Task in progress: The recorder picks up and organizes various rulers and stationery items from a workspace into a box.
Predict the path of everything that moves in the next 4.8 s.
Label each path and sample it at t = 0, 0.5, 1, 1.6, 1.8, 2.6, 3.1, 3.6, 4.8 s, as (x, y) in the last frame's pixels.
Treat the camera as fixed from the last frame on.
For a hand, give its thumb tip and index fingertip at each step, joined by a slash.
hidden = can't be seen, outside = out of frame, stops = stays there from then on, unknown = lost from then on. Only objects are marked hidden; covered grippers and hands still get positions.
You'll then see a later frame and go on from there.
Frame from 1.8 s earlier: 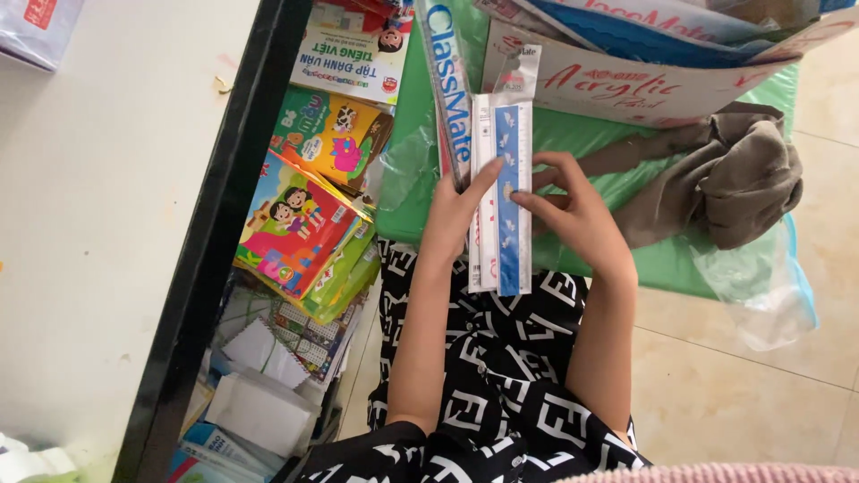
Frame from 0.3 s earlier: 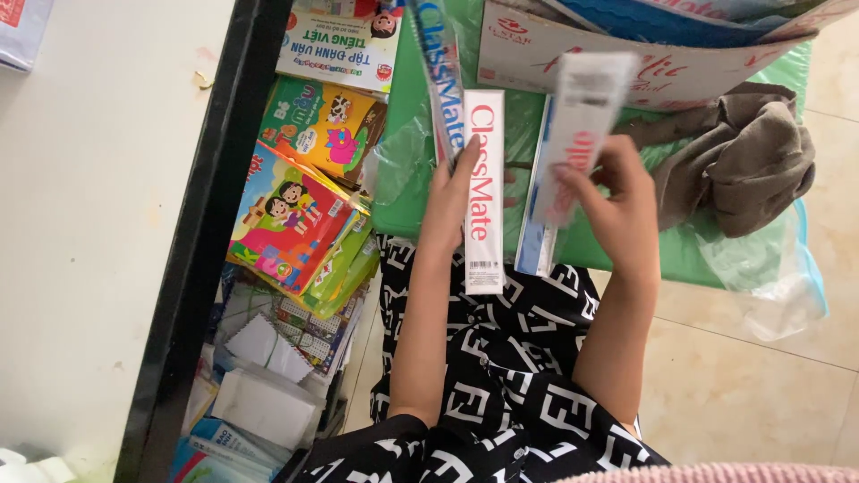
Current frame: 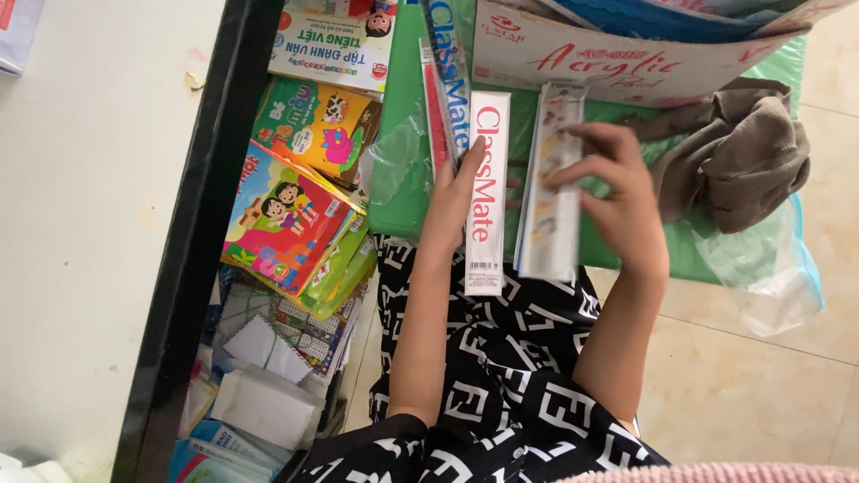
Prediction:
white cartoon-patterned ruler pack: (553, 181) (577, 170) (577, 170) (577, 170) (577, 170) hidden hidden hidden hidden
white ClassMate ruler pack: (487, 192) (497, 194) (528, 192) (522, 183) (532, 184) (538, 194) (511, 183) stops
long ClassMate ruler pack with blue lettering: (455, 101) (470, 98) (489, 115) (483, 118) (491, 123) (370, 146) (376, 117) (322, 34) (322, 34)
brown cloth: (735, 154) (735, 154) (754, 148) (735, 151) (717, 164) stops
blue stencil ruler: hidden hidden hidden hidden hidden (627, 18) (627, 18) (627, 18) (426, 141)
left hand: (481, 144)/(493, 147) (492, 152)/(499, 147) (512, 153)/(519, 136) (505, 149)/(515, 137) (514, 150)/(518, 146) (386, 142)/(391, 151) (407, 118)/(386, 100) (479, 107)/(455, 73) (424, 150)/(407, 129)
right hand: (558, 197)/(556, 177) (587, 174)/(582, 141) (653, 161)/(652, 151) (709, 167)/(699, 156) (625, 170)/(625, 142) (519, 175)/(537, 146) (432, 219)/(437, 175) (532, 139)/(535, 109) (460, 164)/(465, 158)

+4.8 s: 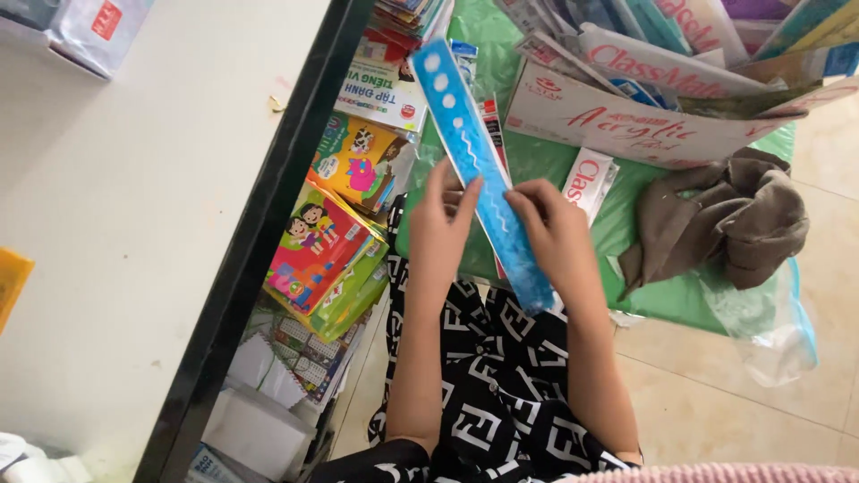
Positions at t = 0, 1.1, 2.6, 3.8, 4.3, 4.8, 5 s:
blue stencil ruler: (481, 174) (477, 162) (506, 176) stops
white and red cartoon ruler pack: hidden hidden (723, 48) (643, 218) (659, 243) stops
left hand: (478, 183)/(461, 162) (426, 182)/(418, 162) (549, 149)/(532, 113) (582, 238)/(575, 219) (586, 221)/(586, 202) (604, 234)/(612, 197) (598, 228)/(603, 194)
right hand: (514, 199)/(517, 193) (492, 176)/(498, 154) (625, 84)/(631, 84) (618, 218)/(622, 209) (625, 236)/(654, 206) (617, 231)/(643, 218) (614, 229)/(639, 206)

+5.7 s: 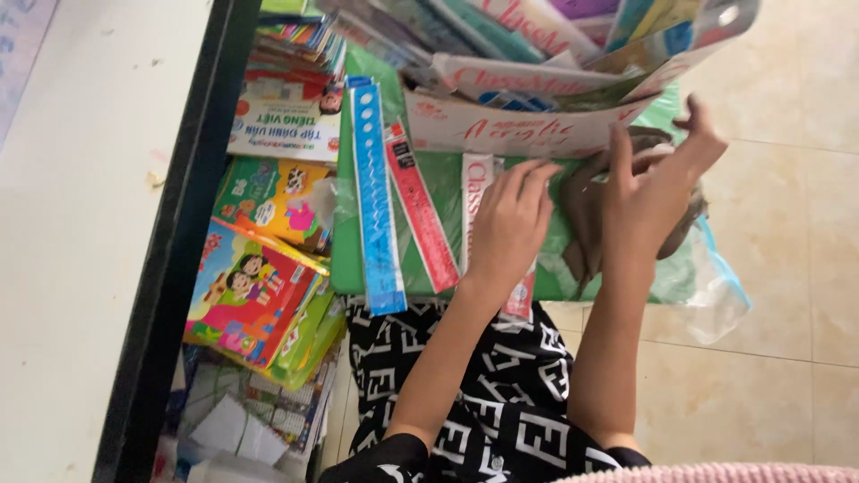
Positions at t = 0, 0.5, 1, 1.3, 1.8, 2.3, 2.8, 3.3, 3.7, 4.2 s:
white ClassMate ruler pack: (523, 78) (521, 97) (443, 193) (435, 189) (434, 195) (424, 204) (423, 200) (407, 197) (338, 208) (318, 213)
thin ruler in clear sleeve: hidden hidden (506, 101) (441, 161) (351, 116) (342, 121) (343, 114) (340, 102) (237, 127) (229, 126)
purple stencil ruler: hidden hidden hidden hidden hidden (481, 56) (641, 37) (549, 160) (491, 206) (411, 205)
left hand: (543, 197)/(548, 167) (559, 185)/(543, 137) (431, 185)/(416, 166) (433, 188)/(432, 169) (437, 183)/(452, 165) (422, 183)/(429, 166) (423, 183)/(421, 154) (416, 184)/(428, 169) (343, 196)/(337, 167) (317, 205)/(317, 180)
right hand: (610, 126)/(675, 105) (549, 112)/(604, 59) (529, 102)/(541, 69) (496, 147)/(492, 116) (478, 139)/(471, 103) (513, 58)/(524, 50) (606, 103)/(616, 91) (547, 176)/(545, 140) (526, 176)/(460, 176) (413, 193)/(421, 186)

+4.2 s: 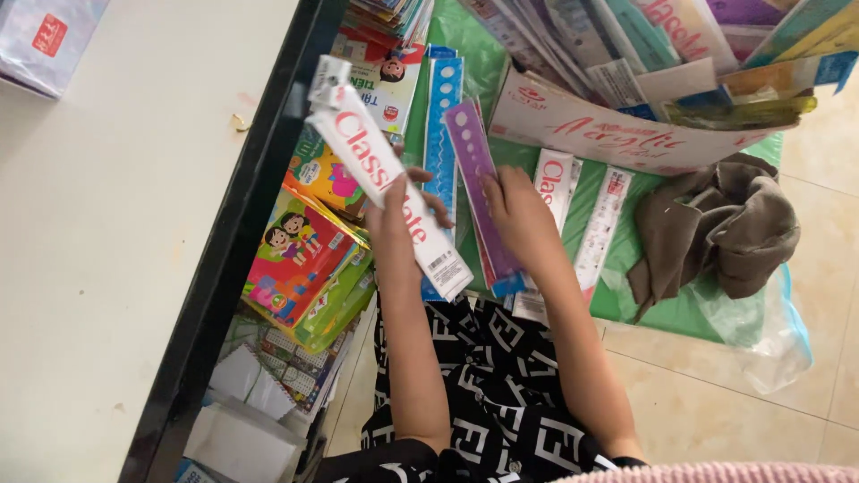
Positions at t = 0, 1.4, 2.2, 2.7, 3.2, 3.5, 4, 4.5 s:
white ClassMate ruler pack: (389, 188) (518, 187) hidden hidden hidden hidden hidden hidden
purple stencil ruler: (485, 197) (507, 213) stops
white ClassMate ruler pack: (678, 30) (779, 134) (559, 218) (543, 212) (623, 182) (611, 192) (557, 203) (496, 195)
teal patterned ruler pack: (792, 30) (792, 30) (792, 30) (792, 30) (822, 40) (760, 39) (858, 87) (537, 237)
left hand: (399, 180)/(399, 154) (515, 174)/(531, 148) (554, 202)/(584, 194) (555, 199)/(562, 185) (638, 169)/(649, 153) (623, 180)/(631, 165) (563, 189)/(579, 179) (509, 194)/(533, 175)
right hand: (487, 185)/(496, 179) (750, 164)/(772, 155) (595, 216)/(601, 199) (680, 190)/(685, 179) (767, 85)/outside (738, 67)/(815, 38) outside (530, 192)/(536, 151)

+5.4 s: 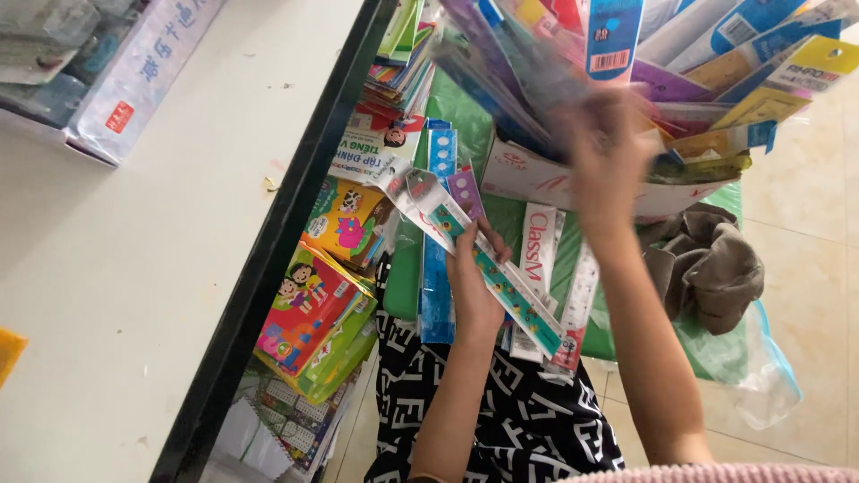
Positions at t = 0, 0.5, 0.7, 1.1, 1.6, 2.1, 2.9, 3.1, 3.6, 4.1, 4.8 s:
white ClassMate ruler pack: (463, 255) (501, 248) (497, 249) (496, 252) (436, 250) hidden hidden hidden hidden hidden hidden
teal patterned ruler pack: (491, 272) (531, 267) (534, 271) (523, 275) (454, 269) (488, 269) (469, 285) (480, 264) (547, 260) (542, 267) (538, 285)
white and red cartoon ruler pack: (550, 87) (663, 225) (635, 251) (600, 283) (596, 273) stops
short blue patterned ruler: hidden (551, 196) (551, 196) (551, 196) (479, 201) (579, 248) (528, 238) stops
left hand: (471, 225)/(482, 228) (516, 226)/(516, 209) (517, 229)/(514, 212) (511, 227)/(510, 205) (431, 219)/(436, 197) (484, 217)/(488, 210) (465, 222)/(479, 233) (476, 224)/(494, 219) (554, 255)/(557, 236) (552, 242)/(517, 223) (498, 162)/(479, 137)
right hand: (576, 118)/(593, 105) (683, 200)/(704, 183) (637, 240)/(657, 222) (603, 265)/(623, 250) (507, 239)/(513, 208) (598, 295)/(611, 291) (505, 363)/(524, 307) (484, 399)/(487, 345) (531, 307)/(542, 285) (533, 298)/(569, 257) (526, 128)/(540, 117)

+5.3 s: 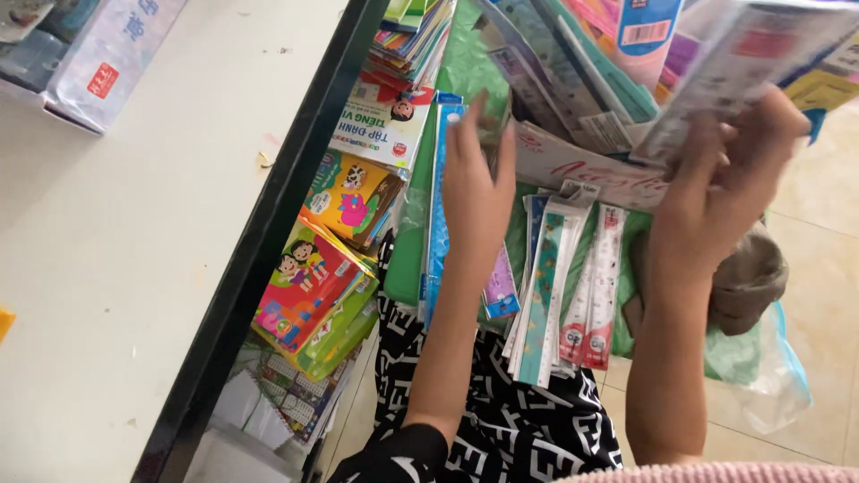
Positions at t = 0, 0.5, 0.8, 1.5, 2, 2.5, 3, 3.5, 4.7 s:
white and red cartoon ruler pack: (718, 87) (572, 109) (733, 181) (730, 292) (693, 284) (607, 286) (599, 309) stops
white and red cartoon ruler pack: hidden hidden hidden (557, 109) (557, 109) (557, 109) (557, 109) (540, 96) (422, 104)
left hand: (512, 129)/(488, 96) (530, 121)/(525, 104) (570, 142)/(579, 119) (656, 323)/(670, 285) (628, 305)/(629, 265) (610, 288)/(615, 264) (568, 191)/(557, 168) (518, 91)/(494, 69) (314, 108)/(312, 73)
right hand: (690, 117)/(712, 105) (572, 146)/(596, 122) (841, 183)/(827, 173) (705, 305)/(739, 297) (685, 299)/(734, 278) (612, 290)/(635, 265) (648, 211)/(645, 185) (591, 118)/(579, 100) (513, 175)/(544, 131)

